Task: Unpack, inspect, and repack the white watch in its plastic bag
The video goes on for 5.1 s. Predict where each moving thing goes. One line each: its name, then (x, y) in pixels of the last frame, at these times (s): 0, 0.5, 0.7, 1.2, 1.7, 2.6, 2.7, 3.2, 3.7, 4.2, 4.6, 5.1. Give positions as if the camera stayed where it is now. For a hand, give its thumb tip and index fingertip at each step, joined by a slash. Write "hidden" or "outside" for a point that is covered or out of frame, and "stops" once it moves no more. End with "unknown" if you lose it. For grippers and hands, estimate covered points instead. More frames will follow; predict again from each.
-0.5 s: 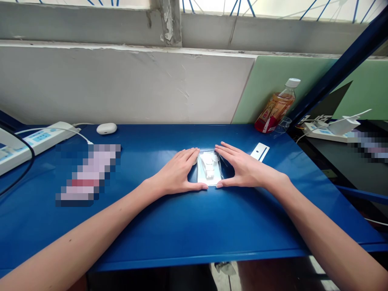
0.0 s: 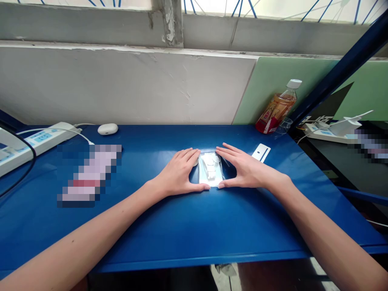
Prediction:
left hand: (210, 190)/(204, 153) (208, 186)/(203, 153) (209, 186)/(203, 151) (209, 185)/(203, 153) (209, 185)/(205, 153) (205, 176)/(203, 150) (200, 169)/(201, 151) (202, 171)/(206, 155) (206, 180)/(199, 152) (204, 178)/(199, 152) (203, 175)/(197, 150) (202, 176)/(196, 151)
right hand: (219, 189)/(214, 152) (220, 187)/(215, 148) (220, 187)/(215, 152) (221, 187)/(218, 148) (221, 186)/(216, 151) (220, 177)/(216, 152) (221, 171)/(217, 152) (223, 169)/(219, 154) (224, 177)/(219, 154) (221, 174)/(216, 152) stops

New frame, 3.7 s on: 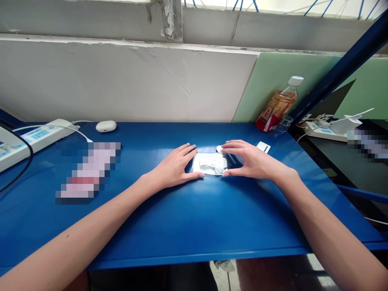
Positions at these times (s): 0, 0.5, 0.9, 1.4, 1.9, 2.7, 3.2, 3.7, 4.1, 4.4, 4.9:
white wristwatch: (215, 164) (214, 161) (213, 161) (213, 163) (212, 161) (210, 158) hidden hidden hidden hidden hidden
small round white tag: (219, 149) (219, 149) (219, 149) (219, 149) (219, 149) (219, 149) (224, 165) stops
left hand: (205, 177)/(199, 150) (204, 176)/(199, 149) (202, 173)/(197, 148) (201, 174)/(196, 149) (199, 175)/(198, 152) (198, 167)/(204, 155) (198, 171)/(205, 155) (201, 178)/(206, 157) (203, 180)/(205, 159) (204, 185)/(201, 155) (203, 183)/(201, 152)
right hand: (223, 175)/(218, 152) (220, 171)/(216, 150) (222, 171)/(217, 149) (222, 172)/(218, 152) (221, 172)/(216, 149) (223, 168)/(215, 159) (224, 156)/(219, 153) (219, 177)/(211, 157) (218, 182)/(212, 158) (219, 183)/(213, 156) (219, 181)/(215, 153)

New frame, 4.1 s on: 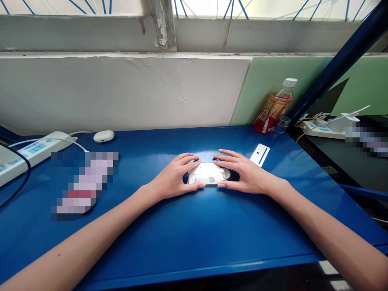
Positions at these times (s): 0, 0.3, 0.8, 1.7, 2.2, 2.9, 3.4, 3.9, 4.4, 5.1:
white wristwatch: hidden hidden hidden hidden hidden hidden (219, 167) (224, 168) (229, 169) (226, 167)
left hand: (203, 187)/(205, 165) (205, 192)/(200, 161) (204, 190)/(200, 158) (203, 185)/(208, 163) (201, 184)/(205, 165) (204, 182)/(203, 161) stops
right hand: (219, 188)/(211, 163) (220, 189)/(213, 162) (220, 187)/(215, 158) (226, 170)/(215, 164) (229, 167)/(219, 165) (221, 177)/(214, 167) (221, 172)/(216, 169) (229, 172)/(224, 161) (228, 175)/(226, 171) (223, 171)/(220, 167)

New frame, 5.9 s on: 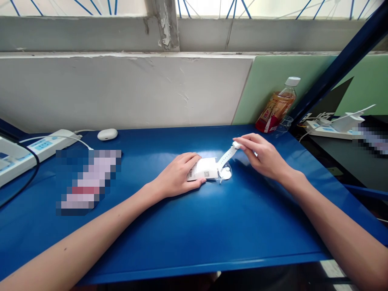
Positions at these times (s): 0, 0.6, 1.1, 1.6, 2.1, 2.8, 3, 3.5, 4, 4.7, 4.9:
clear plastic bag with white label: (205, 169) (187, 158) stops
white wristwatch: (230, 153) (236, 139) (232, 139) (210, 140) (210, 145) (212, 141) stops
left hand: (205, 181)/(203, 160) (210, 160)/(211, 132) (219, 157)/(223, 162) (218, 147)/(230, 157) (215, 153)/(228, 162) (217, 151)/(230, 164) (219, 152)/(232, 162) (216, 154)/(229, 162) (216, 152)/(229, 161) (215, 153)/(229, 157) (215, 154)/(227, 158)
right hand: (241, 148)/(232, 142) (246, 143)/(238, 137) (219, 140)/(220, 130) (211, 115)/(190, 123) (209, 119)/(191, 133) (219, 108)/(193, 125) (218, 109)/(193, 124) (219, 109)/(193, 124) (219, 110)/(194, 124) (218, 113)/(196, 122) (217, 114)/(195, 122)

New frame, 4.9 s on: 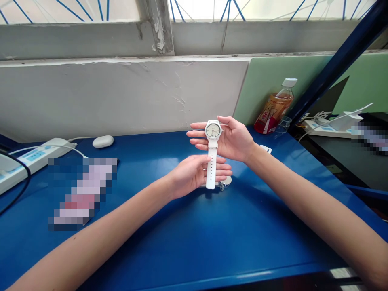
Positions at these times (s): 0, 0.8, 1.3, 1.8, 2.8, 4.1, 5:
left hand: (214, 159)/(227, 162) (217, 154)/(227, 161) (225, 162)/(230, 163) (218, 161)/(231, 163) (217, 162)/(229, 162) (214, 165)/(230, 164) (220, 156)/(224, 157)
right hand: (215, 118)/(193, 126) (207, 118)/(206, 126) (206, 132)/(194, 132) (210, 119)/(193, 135) (221, 106)/(193, 133) (209, 131)/(193, 132) (219, 105)/(196, 127)

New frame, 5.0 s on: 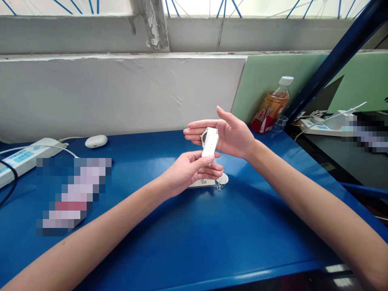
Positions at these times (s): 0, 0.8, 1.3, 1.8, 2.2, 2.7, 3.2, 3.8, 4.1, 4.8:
clear plastic bag with white label: (203, 183) (203, 183) (203, 183) (203, 183) (206, 176) (204, 173) stops
white wristwatch: (210, 143) (208, 143) (214, 159) (222, 159) (226, 162) (218, 169) (219, 171) (219, 170) (217, 169) (213, 168)
left hand: (216, 156)/(221, 156) (211, 153)/(216, 158) (214, 169)/(217, 179) (204, 153)/(202, 149) (214, 188)/(209, 165) (212, 185)/(209, 166) (212, 186)/(209, 166) (209, 188)/(209, 164) (207, 183)/(204, 162) (207, 182)/(204, 163)
right hand: (215, 104)/(191, 126) (220, 102)/(194, 123) (222, 153)/(215, 151) (229, 152)/(224, 149) (235, 155)/(227, 155) (223, 164)/(220, 165) (226, 176)/(220, 170) (224, 173)/(218, 169) (219, 170)/(215, 167) (224, 169)/(214, 160)

